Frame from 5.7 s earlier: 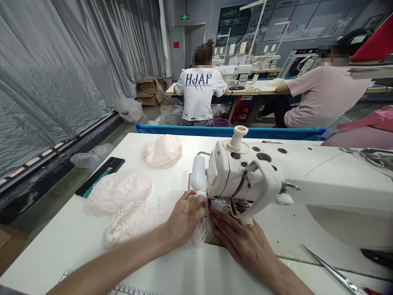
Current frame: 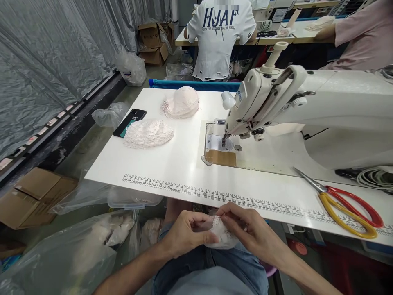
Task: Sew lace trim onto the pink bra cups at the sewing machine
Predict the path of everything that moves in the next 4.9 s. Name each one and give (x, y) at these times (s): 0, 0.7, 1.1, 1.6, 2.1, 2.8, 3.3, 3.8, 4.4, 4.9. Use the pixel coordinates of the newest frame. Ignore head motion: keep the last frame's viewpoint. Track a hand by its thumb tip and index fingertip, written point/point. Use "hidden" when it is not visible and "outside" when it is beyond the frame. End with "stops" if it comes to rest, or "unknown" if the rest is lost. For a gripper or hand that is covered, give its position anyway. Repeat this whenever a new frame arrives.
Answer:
pale pink lace bra cup with sheer lining: (220, 232) (212, 229) (213, 231) (211, 233) (214, 235) (212, 242) (213, 241) (218, 244) (219, 245) (221, 240)
left hand: (220, 239)/(224, 229) (215, 233)/(214, 231) (214, 245)/(211, 235) (209, 229)/(209, 234) (213, 241)/(212, 236) (199, 261)/(200, 243) (200, 261)/(204, 224) (204, 254)/(208, 234) (195, 235)/(203, 246) (197, 230)/(205, 226)
right hand: (222, 214)/(219, 222) (221, 225)/(220, 230) (221, 224)/(222, 232) (224, 222)/(229, 230) (223, 231)/(225, 236) (227, 235)/(230, 240) (227, 233)/(231, 240) (225, 237)/(230, 245) (227, 240)/(232, 247) (229, 232)/(234, 240)

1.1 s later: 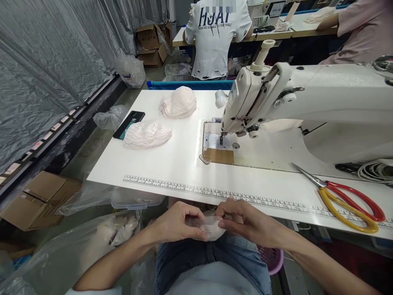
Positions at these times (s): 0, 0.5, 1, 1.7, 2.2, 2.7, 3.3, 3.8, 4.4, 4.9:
pale pink lace bra cup with sheer lining: (211, 228) (209, 230) (211, 231) (209, 238) (210, 237) (216, 240) (216, 241) (219, 236) (220, 240) (218, 235)
left hand: (211, 241)/(208, 232) (206, 225)/(207, 230) (210, 237)/(210, 232) (196, 257)/(199, 239) (198, 256)/(202, 221) (202, 250)/(206, 230) (194, 232)/(201, 242) (196, 227)/(203, 223) (202, 228)/(207, 235) (184, 240)/(194, 254)
right hand: (218, 221)/(219, 228) (220, 218)/(225, 226) (219, 227)/(221, 232) (224, 230)/(227, 236) (224, 230)/(229, 236) (222, 233)/(228, 241) (224, 236)/(229, 243) (226, 228)/(232, 236) (225, 232)/(232, 241) (228, 224)/(234, 232)

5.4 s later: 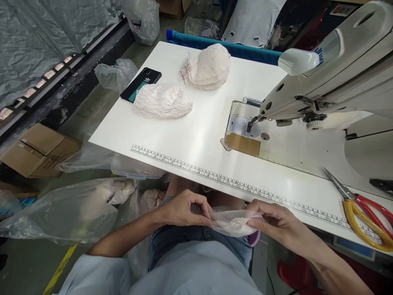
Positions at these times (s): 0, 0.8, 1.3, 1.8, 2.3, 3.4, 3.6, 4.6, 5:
pale pink lace bra cup with sheer lining: (233, 223) (234, 219) (227, 222) (222, 223) (221, 226) (215, 230) stops
left hand: (215, 229)/(208, 222) (220, 227)/(220, 222) (215, 235)/(222, 219) (210, 239)/(218, 222) (216, 235)/(216, 228) (215, 233)/(217, 228) (215, 234)/(217, 229) (207, 237)/(209, 229) (217, 237)/(211, 232)
right hand: (248, 221)/(249, 227) (246, 217)/(247, 220) (235, 218)/(239, 224) (227, 218)/(232, 224) (227, 226)/(226, 221) (224, 231)/(223, 231) (224, 231)/(223, 231) (223, 225)/(223, 229) (218, 227)/(216, 229)

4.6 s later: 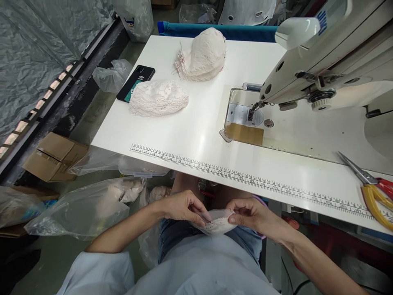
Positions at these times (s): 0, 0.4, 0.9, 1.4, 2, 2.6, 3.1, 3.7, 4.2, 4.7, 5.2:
left hand: (209, 230)/(213, 222) (220, 230)/(214, 225) (215, 228)/(208, 225) (221, 229)/(216, 226) (221, 228)/(216, 223) (221, 223)/(215, 220) (216, 231)/(217, 221) (213, 228)/(213, 226) (215, 229)/(213, 228) (216, 230)/(213, 231) (221, 235)/(209, 232)
right hand: (226, 218)/(226, 221) (220, 220)/(219, 222) (220, 221)/(224, 224) (218, 220)/(221, 225) (218, 220)/(220, 222) (220, 221)/(221, 221) (223, 218)/(226, 224) (215, 230)/(219, 225) (214, 221)/(219, 228) (218, 224)/(220, 232) (216, 221)/(222, 231)

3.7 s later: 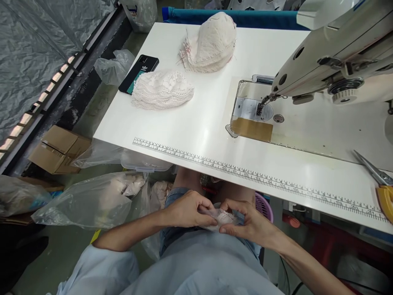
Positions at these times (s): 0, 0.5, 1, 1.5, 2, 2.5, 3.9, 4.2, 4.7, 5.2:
pale pink lace bra cup with sheer lining: (222, 219) (219, 219) (219, 221) (222, 218) (215, 220) (211, 220) (199, 208) (202, 208) (213, 209) (211, 212)
left hand: (216, 224)/(215, 222) (218, 225)/(215, 224) (219, 226)/(215, 226) (224, 232)/(212, 228) (222, 227)/(207, 223) (217, 216)/(207, 216) (198, 207)/(193, 204) (200, 211)/(197, 206) (205, 214)/(206, 208) (206, 218)/(204, 210)
right hand: (218, 226)/(222, 221) (218, 217)/(222, 224) (222, 221)/(223, 229) (220, 218)/(225, 227) (218, 219)/(220, 223) (214, 205)/(216, 213) (213, 202)/(212, 211) (208, 213)/(211, 214) (217, 211)/(222, 212) (218, 214)/(221, 217)

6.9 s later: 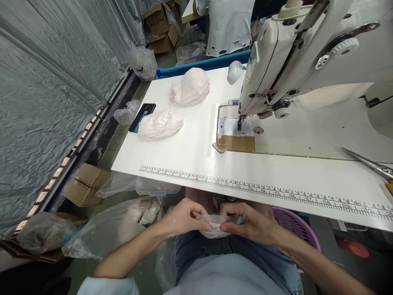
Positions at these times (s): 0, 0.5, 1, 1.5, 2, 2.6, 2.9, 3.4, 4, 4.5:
pale pink lace bra cup with sheer lining: (216, 226) (217, 228) (218, 230) (220, 233) (224, 232) (220, 237) (221, 237) (218, 235) (219, 234) (215, 233)
left hand: (216, 231)/(212, 228) (217, 231)/(217, 226) (216, 234)/(218, 228) (219, 240)/(221, 233) (220, 232)/(218, 229) (214, 237)/(212, 235) (213, 236)/(211, 234) (214, 233)/(201, 229) (213, 232)/(199, 227) (208, 230)/(198, 226)
right hand: (218, 226)/(225, 230) (221, 230)/(226, 232) (225, 230)/(230, 235) (225, 235)/(231, 239) (238, 244)/(233, 238) (233, 242)/(233, 244) (235, 240)/(232, 241) (234, 239)/(233, 241) (238, 249)/(233, 243) (233, 241)/(232, 243)

